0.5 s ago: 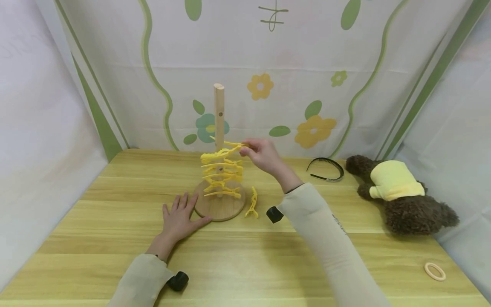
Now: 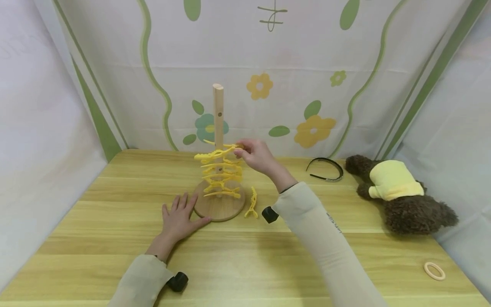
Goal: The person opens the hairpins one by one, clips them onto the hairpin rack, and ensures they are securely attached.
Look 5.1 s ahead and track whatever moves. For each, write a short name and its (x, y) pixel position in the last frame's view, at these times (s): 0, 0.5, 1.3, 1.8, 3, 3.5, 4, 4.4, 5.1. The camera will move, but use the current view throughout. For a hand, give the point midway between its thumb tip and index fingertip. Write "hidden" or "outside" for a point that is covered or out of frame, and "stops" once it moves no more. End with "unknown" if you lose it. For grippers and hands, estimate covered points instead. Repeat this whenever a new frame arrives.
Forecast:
yellow hair clip: (253, 203) (253, 203) (253, 203) (253, 203) (253, 203) (255, 200) (257, 199) (258, 199) (263, 197)
right hand: (232, 149) (233, 148) (236, 143) (259, 163) (256, 209) (260, 208) (261, 206) (261, 208) (270, 207)

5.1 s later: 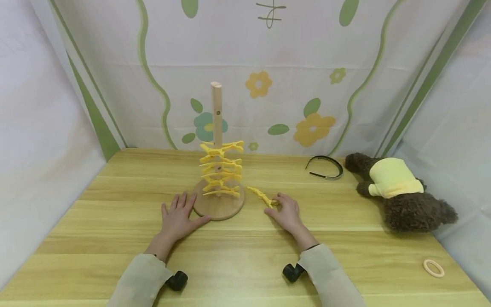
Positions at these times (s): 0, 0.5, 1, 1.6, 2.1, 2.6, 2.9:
yellow hair clip: (262, 196) (272, 197) (279, 176) (257, 128) (228, 128) (223, 129) hidden
right hand: (270, 206) (281, 202) (291, 179) (271, 134) (241, 133) (234, 133) unknown

